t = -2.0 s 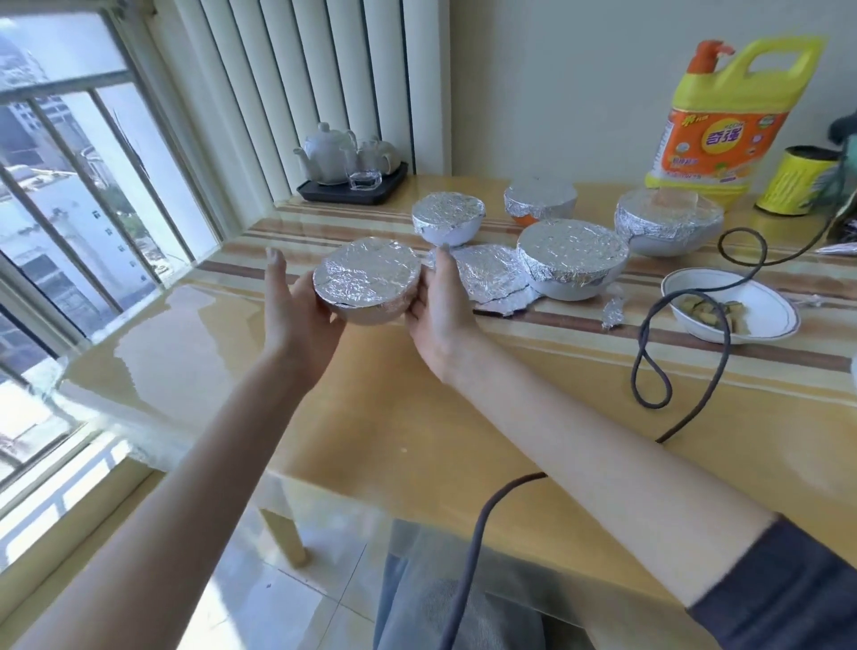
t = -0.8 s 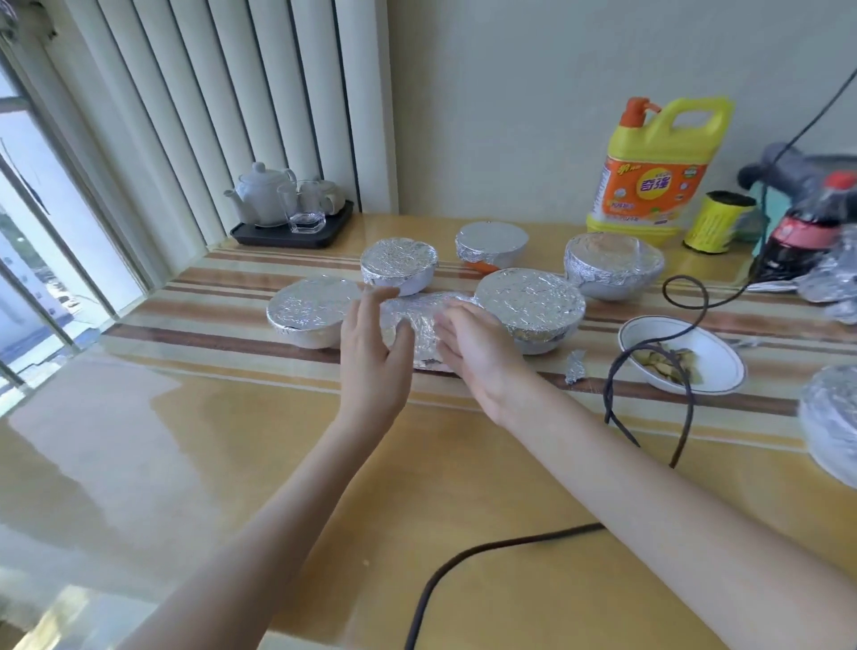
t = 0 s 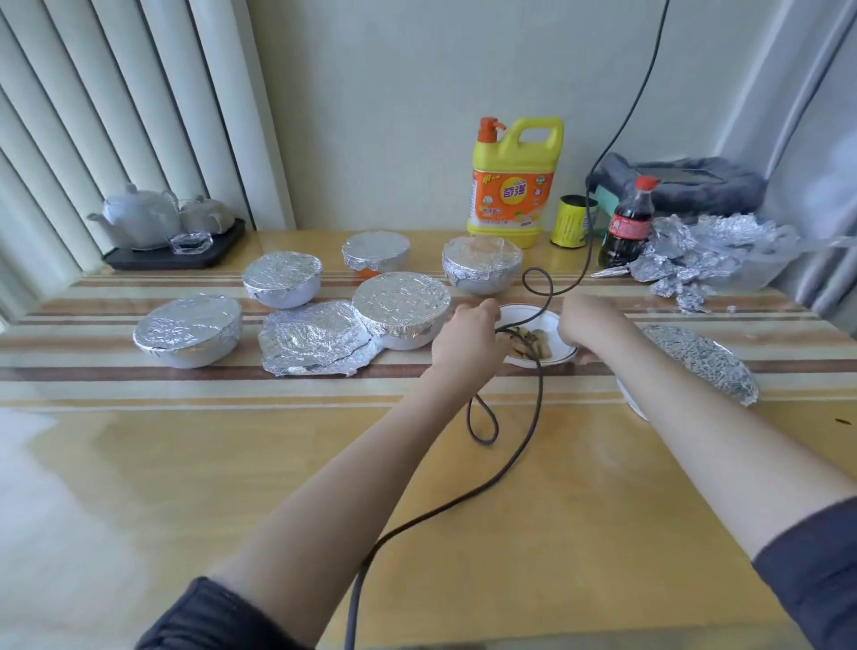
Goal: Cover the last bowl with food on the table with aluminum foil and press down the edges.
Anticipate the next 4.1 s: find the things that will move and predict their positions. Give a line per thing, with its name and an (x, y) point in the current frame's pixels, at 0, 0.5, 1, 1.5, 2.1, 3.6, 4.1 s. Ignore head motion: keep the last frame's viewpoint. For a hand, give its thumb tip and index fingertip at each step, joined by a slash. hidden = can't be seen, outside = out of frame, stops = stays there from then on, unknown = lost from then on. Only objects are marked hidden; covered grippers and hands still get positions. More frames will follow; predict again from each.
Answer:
shallow white bowl with food pieces: (534, 336) (579, 290) (338, 384) (305, 439) stops
round aluminum foil sheet: (315, 338) (315, 338) (315, 338) (315, 338) (315, 352) (295, 435) (297, 437)
black cable: (506, 328) (483, 336) (532, 368) stops
left hand: (503, 336)/(495, 313) (463, 343)/(468, 356) (361, 473)/(388, 442) (208, 396)/(228, 404) (230, 386)/(284, 367) (238, 432)/(203, 421) (324, 490)/(271, 360)
right hand: (577, 328)/(573, 335) (614, 287)/(598, 289) (377, 363)/(367, 368) (343, 325)/(325, 326) (308, 302)/(310, 305) (342, 379)/(348, 365) (287, 396)/(274, 364)

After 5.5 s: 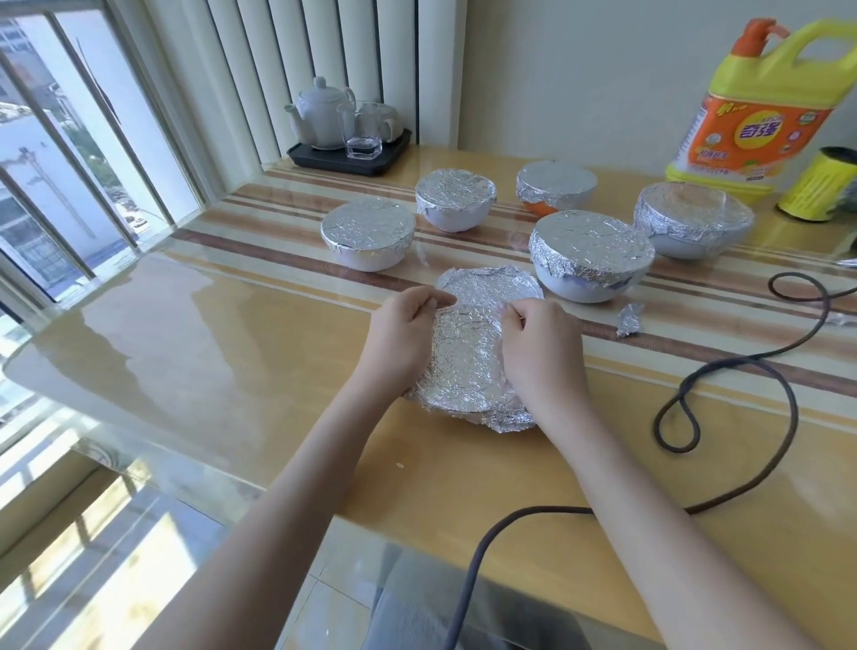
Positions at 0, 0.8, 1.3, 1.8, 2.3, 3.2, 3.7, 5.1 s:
shallow white bowl with food pieces: (469, 370) (469, 370) (474, 382) (476, 395) (476, 386) (473, 390) (470, 389) (471, 380)
round aluminum foil sheet: (469, 365) (468, 371) (474, 380) (476, 392) (476, 383) (473, 387) (470, 386) (471, 376)
left hand: (426, 298)/(452, 296) (431, 283)/(452, 282) (434, 312)/(461, 319) (465, 315)/(490, 325) (418, 322)/(447, 325) (409, 319)/(445, 320) (456, 304)/(481, 322) (402, 333)/(415, 314)
right hand: (505, 300)/(515, 344) (498, 299)/(493, 336) (493, 303)/(517, 348) (517, 331)/(532, 376) (470, 307)/(490, 344) (482, 314)/(487, 355) (515, 326)/(493, 324) (512, 321)/(482, 321)

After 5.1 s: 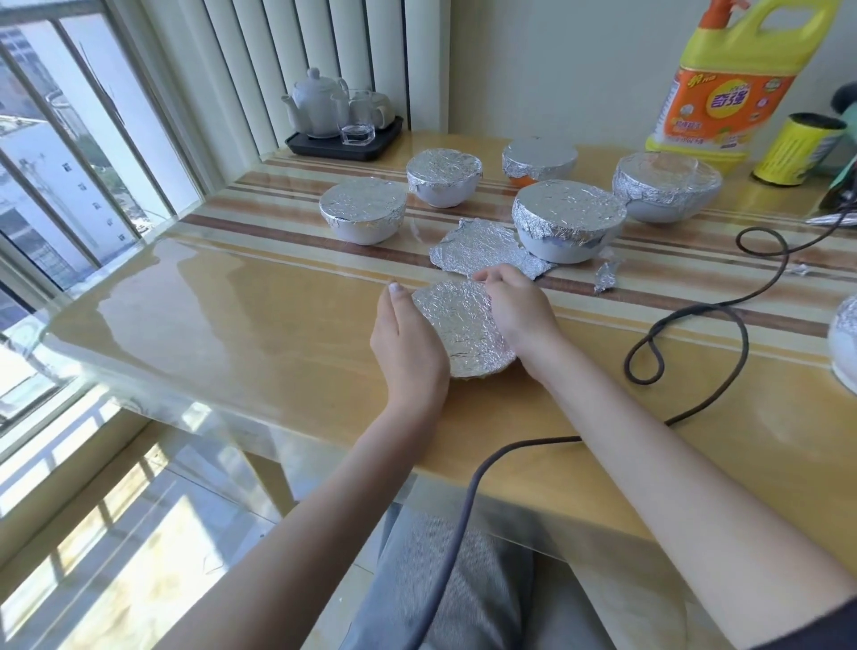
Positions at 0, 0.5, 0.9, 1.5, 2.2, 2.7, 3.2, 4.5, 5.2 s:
shallow white bowl with food pieces: (459, 330) (459, 330) (471, 335) (471, 335) (468, 333) (475, 329) (472, 325) (491, 323) (508, 334)
round aluminum foil sheet: (459, 327) (458, 327) (471, 333) (471, 332) (468, 331) (475, 326) (472, 322) (491, 321) (505, 327)
left hand: (396, 288)/(407, 274) (407, 254)/(451, 276) (400, 295)/(428, 279) (420, 274)/(457, 276) (419, 268)/(460, 290) (386, 252)/(426, 275) (407, 256)/(447, 275) (489, 390)/(528, 259) (507, 377)/(568, 311)
right hand: (496, 278)/(469, 280) (526, 291)/(503, 276) (497, 276)/(476, 276) (513, 286)/(513, 315) (522, 293)/(490, 296) (550, 299)/(525, 289) (537, 291)/(503, 285) (541, 355)/(555, 341) (521, 339)/(530, 345)

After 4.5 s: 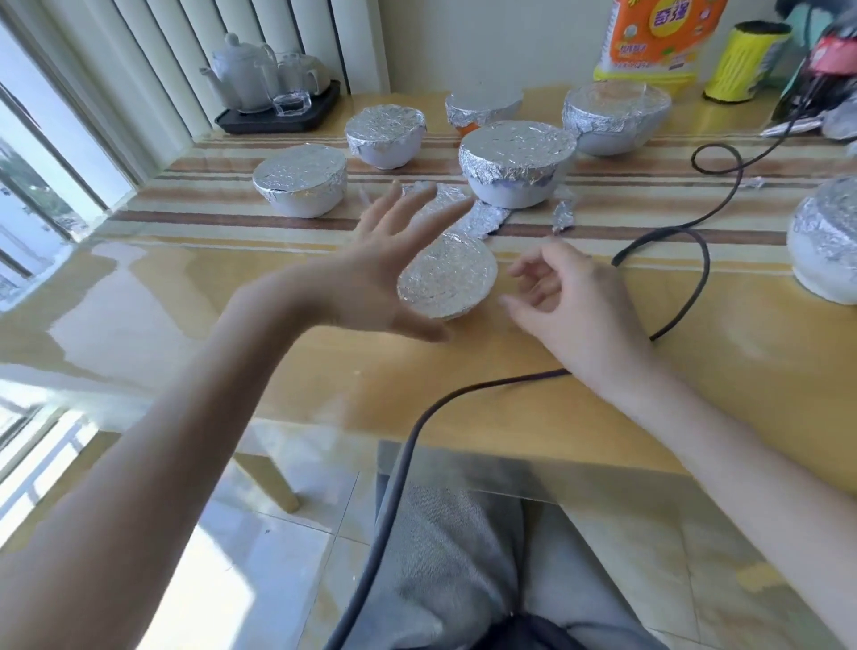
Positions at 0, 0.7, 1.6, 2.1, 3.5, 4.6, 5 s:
shallow white bowl with food pieces: (442, 275) (462, 283) (456, 289) (456, 284) (457, 278) (436, 281) (444, 278)
round aluminum foil sheet: (442, 272) (460, 278) (456, 285) (455, 277) (462, 273) (437, 276) (445, 271)
left hand: (449, 345)/(473, 200) (466, 329)/(522, 252) (439, 358)/(529, 252) (458, 349)/(522, 235) (492, 350)/(500, 194) (436, 359)/(476, 213) (440, 347)/(479, 221)
right hand: (501, 301)/(512, 285) (479, 290)/(490, 295) (485, 293)/(495, 295) (497, 264)/(507, 272) (512, 283)/(507, 246) (497, 323)/(513, 254) (443, 333)/(490, 311)

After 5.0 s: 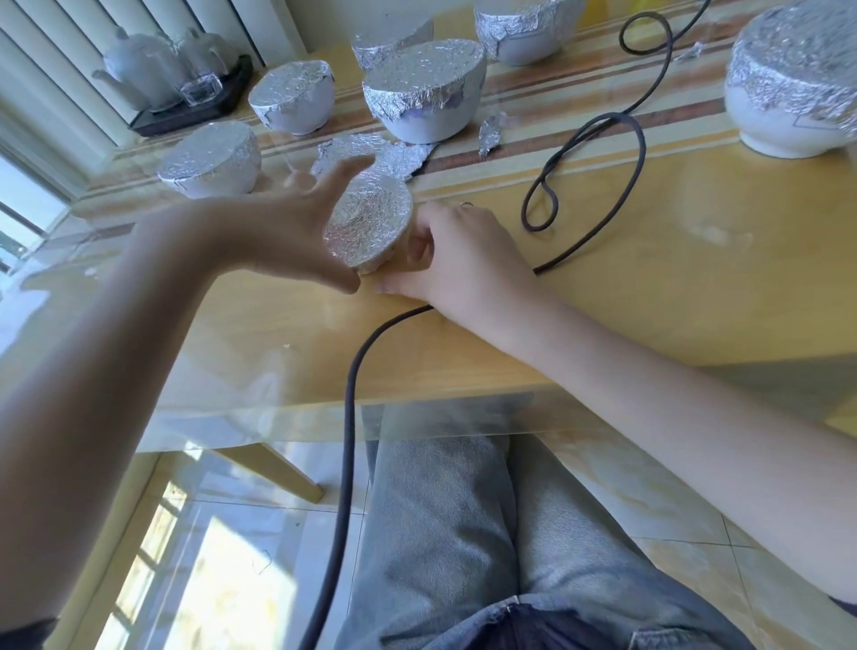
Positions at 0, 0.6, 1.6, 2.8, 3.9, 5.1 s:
shallow white bowl with food pieces: (354, 225) (352, 233) (322, 220) (337, 222) (351, 232) (349, 233)
round aluminum foil sheet: (356, 218) (358, 228) (321, 213) (337, 218) (351, 228) (349, 229)
left hand: (366, 300)/(384, 157) (367, 298)/(414, 180) (332, 309)/(374, 198) (311, 309)/(354, 155) (290, 197)/(329, 189) (248, 207)/(298, 181)
right hand: (366, 284)/(414, 251) (358, 251)/(403, 217) (345, 223)/(374, 205) (384, 239)/(372, 200) (370, 159)/(369, 190) (386, 164)/(371, 194)

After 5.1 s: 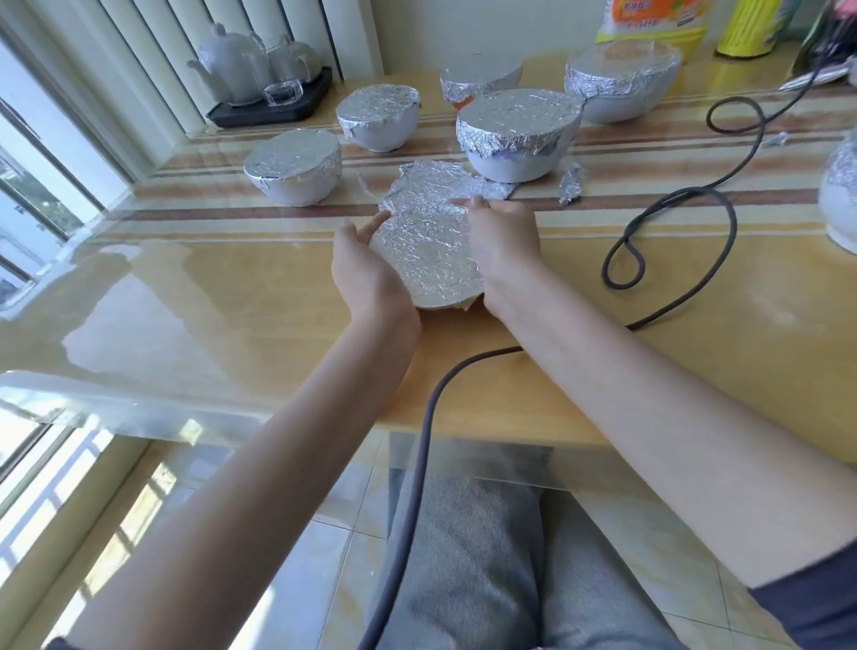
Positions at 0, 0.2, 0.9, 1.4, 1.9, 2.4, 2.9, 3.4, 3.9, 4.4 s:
shallow white bowl with food pieces: (428, 259) (430, 258) (427, 262) (425, 265) (424, 263) (441, 273) (438, 257) (440, 261) (437, 260) (433, 257)
round aluminum foil sheet: (428, 255) (430, 255) (427, 259) (426, 262) (424, 260) (442, 267) (443, 252) stops
left hand: (340, 219)/(389, 201) (344, 218)/(391, 214) (344, 190)/(407, 203) (323, 200)/(382, 217) (330, 198)/(367, 235) (429, 371)/(494, 206) (441, 325)/(505, 218) (428, 316)/(504, 221) (427, 313)/(508, 218) (429, 313)/(500, 216)
right hand: (475, 199)/(459, 226) (471, 194)/(450, 215) (503, 205)/(471, 207) (516, 208)/(479, 228) (507, 168)/(484, 196) (505, 335)/(495, 307) (457, 291)/(476, 291) (457, 282)/(490, 276) (468, 261)/(494, 266) (459, 283)/(485, 285)

